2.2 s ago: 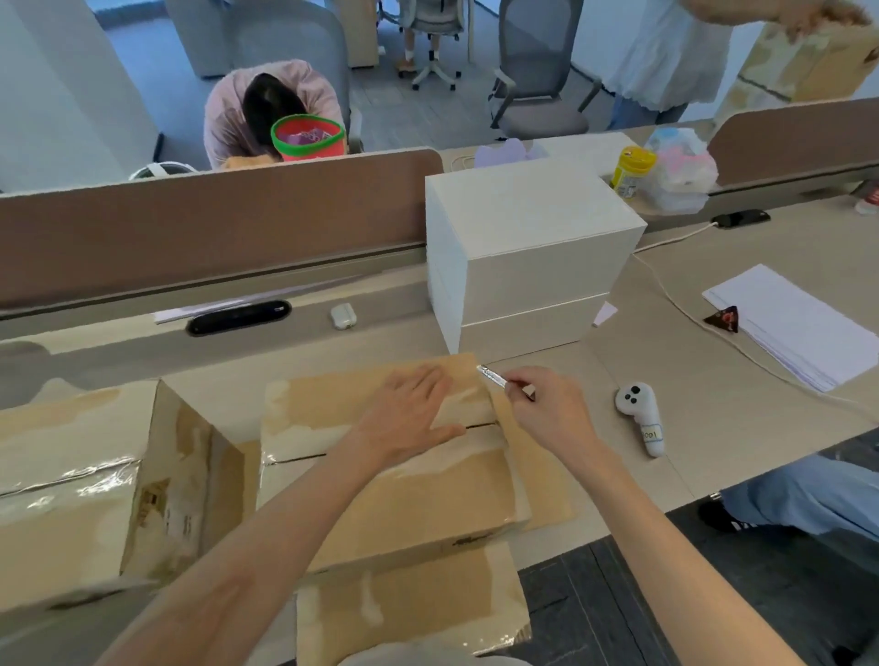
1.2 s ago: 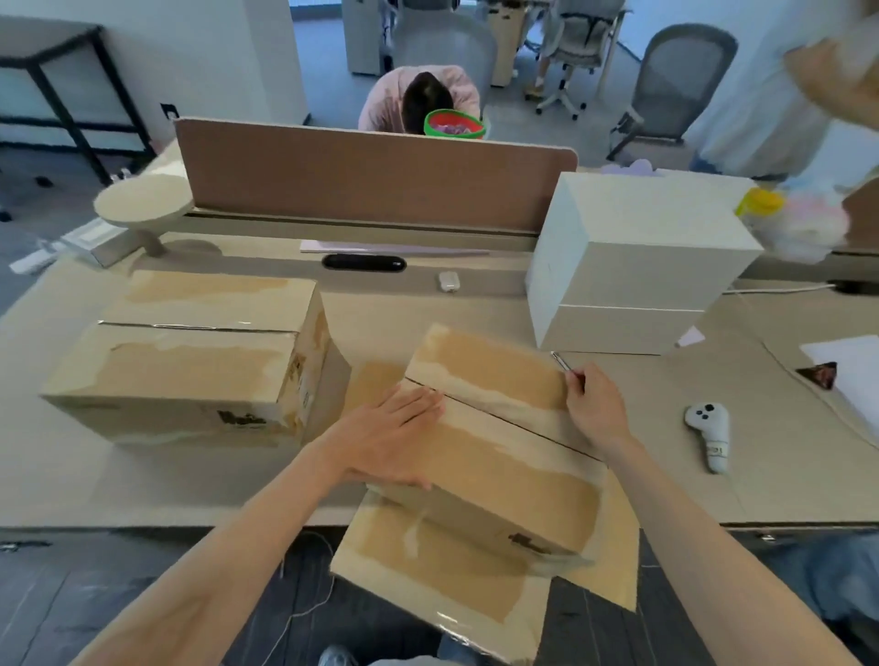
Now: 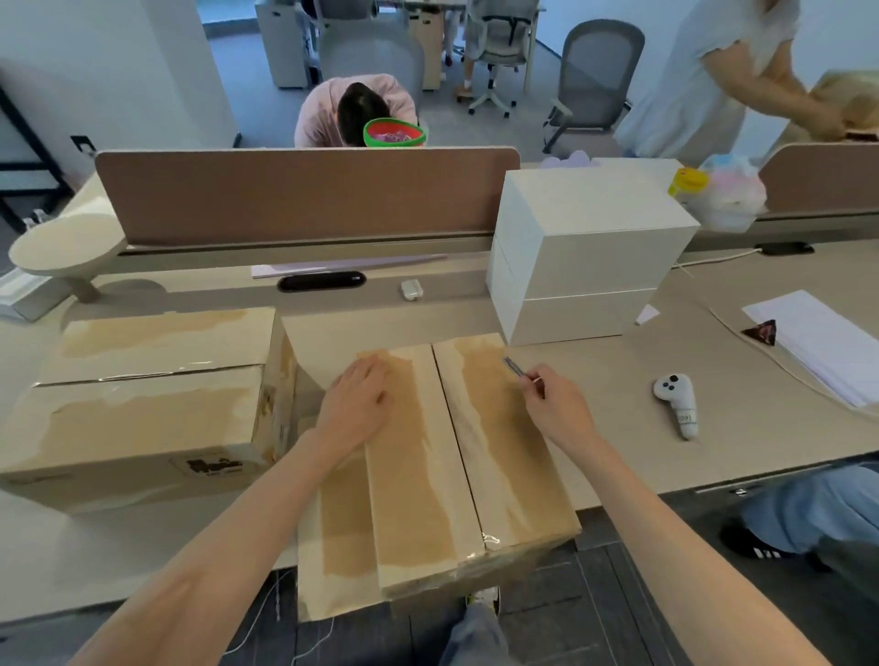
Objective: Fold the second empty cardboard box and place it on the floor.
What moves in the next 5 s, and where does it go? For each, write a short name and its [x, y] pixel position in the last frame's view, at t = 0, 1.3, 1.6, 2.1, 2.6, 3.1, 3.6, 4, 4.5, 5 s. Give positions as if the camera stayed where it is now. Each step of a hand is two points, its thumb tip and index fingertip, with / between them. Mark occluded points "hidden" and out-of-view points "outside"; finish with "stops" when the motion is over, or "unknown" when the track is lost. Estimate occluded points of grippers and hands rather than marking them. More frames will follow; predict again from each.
brown PICO cardboard box: [453, 467] [452, 436] [452, 435] [452, 437] [451, 434] [450, 437] [449, 437] [451, 435] [447, 432] [447, 429]
slim metal utility knife: [522, 373] [440, 298] [446, 298] [441, 294] [442, 297] [445, 295] [438, 296] [439, 298] [456, 293] [460, 294]
left hand: [382, 392]/[387, 365] [387, 358]/[396, 342] [387, 355]/[395, 344] [390, 354]/[395, 344] [385, 354]/[391, 342] [386, 344]/[387, 342] [387, 344]/[387, 342] [391, 344]/[390, 343] [412, 342]/[408, 339] [413, 340]/[413, 352]
right hand: [524, 378]/[524, 385] [432, 322]/[431, 329] [444, 318]/[447, 329] [436, 320]/[436, 329] [439, 317]/[440, 329] [446, 314]/[447, 325] [434, 319]/[432, 329] [439, 316]/[439, 328] [459, 312]/[457, 323] [463, 320]/[461, 328]

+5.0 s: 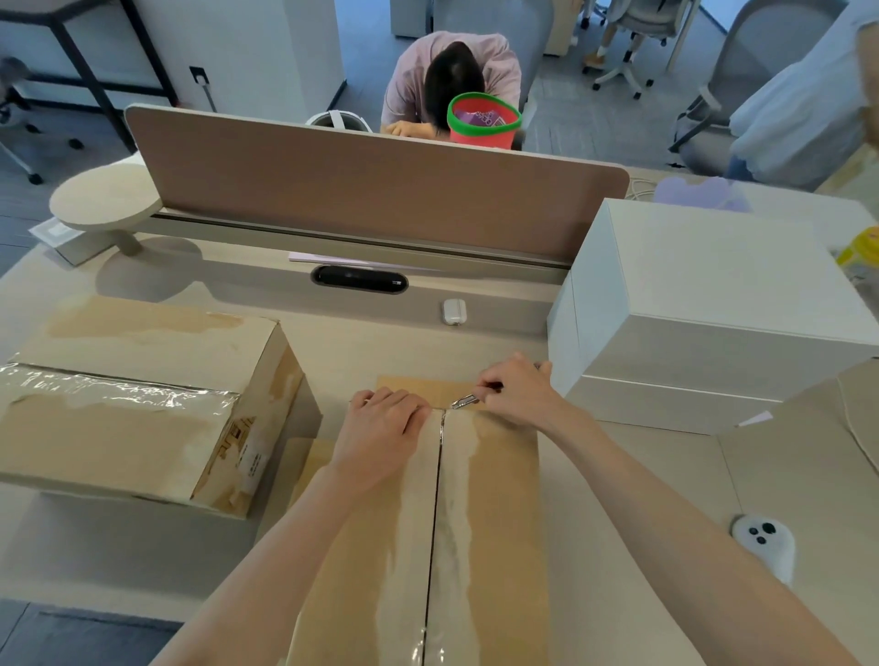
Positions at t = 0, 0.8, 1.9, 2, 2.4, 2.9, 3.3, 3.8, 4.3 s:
brown PICO cardboard box: [431, 536] [431, 535] [433, 533] [434, 532] [433, 538] [439, 547] [435, 548] [441, 553] [385, 569]
slim metal utility knife: [475, 397] [471, 395] [487, 371] [499, 366] [606, 458] [649, 505] [639, 566] stops
left hand: [420, 406]/[420, 416] [417, 407]/[419, 416] [421, 397]/[424, 404] [422, 392]/[429, 391] [448, 407]/[450, 379] [446, 458]/[413, 395] [450, 501]/[392, 405] [454, 505]/[396, 407] [319, 443]/[314, 344]
right hand: [492, 390]/[488, 400] [476, 390]/[479, 402] [509, 363]/[510, 380] [516, 358]/[516, 377] [604, 472]/[602, 481] [641, 519]/[643, 499] [592, 492]/[591, 468] [468, 509]/[502, 464] [431, 495]/[503, 446]

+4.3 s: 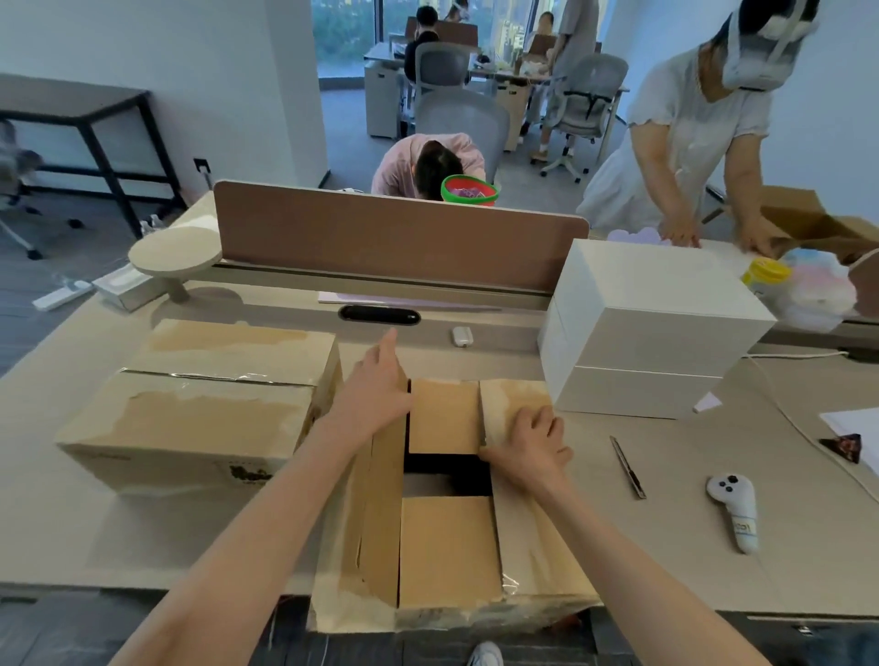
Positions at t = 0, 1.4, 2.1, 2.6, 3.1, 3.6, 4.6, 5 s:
brown PICO cardboard box: [450, 501] [471, 484] [473, 469] [470, 473] [463, 487] [491, 522] [688, 603] [562, 584]
left hand: [401, 398]/[394, 327] [412, 441]/[416, 394] [408, 408]/[414, 391] [430, 477]/[415, 490] [431, 475]/[422, 477] [426, 499]/[360, 416] [516, 381]/[433, 373] [333, 388]/[271, 370]
right hand: [477, 449]/[525, 412] [506, 443]/[513, 385] [520, 371]/[530, 340] [511, 404]/[514, 380] [475, 487]/[474, 480] [548, 447]/[552, 455] outside [759, 370]/[734, 456]

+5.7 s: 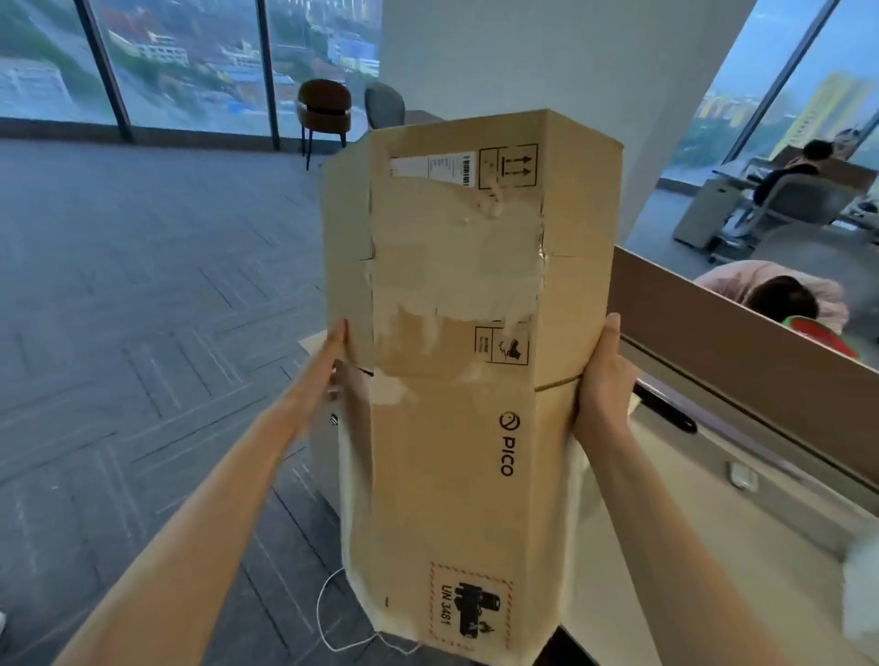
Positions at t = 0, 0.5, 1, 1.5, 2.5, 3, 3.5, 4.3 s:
brown PICO cardboard box: [460, 378] [271, 279] [208, 221] [288, 219] [380, 358] [384, 367] stops
left hand: [348, 317]/[359, 336] [144, 247]/[152, 277] [110, 177]/[108, 201] [254, 193]/[247, 204] [364, 337]/[369, 338] stops
right hand: [610, 315]/[575, 355] [379, 213]/[367, 248] [285, 185]/[285, 206] [335, 222]/[344, 219] [413, 371]/[416, 372] [417, 386]/[417, 386] [421, 379]/[421, 377] [409, 385]/[410, 384]

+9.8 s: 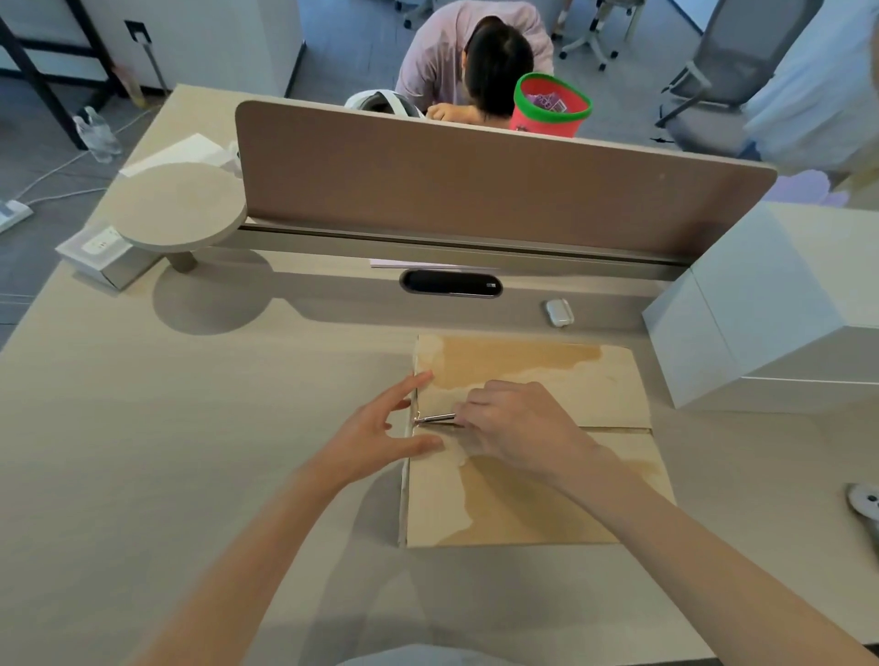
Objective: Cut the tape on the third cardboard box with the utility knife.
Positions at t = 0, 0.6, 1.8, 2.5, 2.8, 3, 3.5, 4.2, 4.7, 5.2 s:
slim metal utility knife: [446, 419] [453, 421] [492, 423] [633, 428] [648, 428] [662, 428] [703, 431] [700, 448] [699, 457] [732, 490]
left hand: [443, 442]/[432, 371] [442, 443]/[433, 372] [444, 439]/[448, 382] [561, 444]/[563, 429] [586, 441]/[584, 429] [597, 445]/[595, 429] [603, 444]/[606, 428] [643, 447]/[611, 428] [641, 447]/[619, 433] [646, 448]/[626, 439]
right hand: [467, 442]/[473, 433] [500, 440]/[496, 438] [528, 410]/[517, 416] [662, 407]/[674, 421] [684, 408]/[667, 415] [691, 408]/[688, 421] [740, 413]/[748, 429] [709, 450]/[676, 443] [709, 459]/[672, 449] [722, 488]/[707, 472]

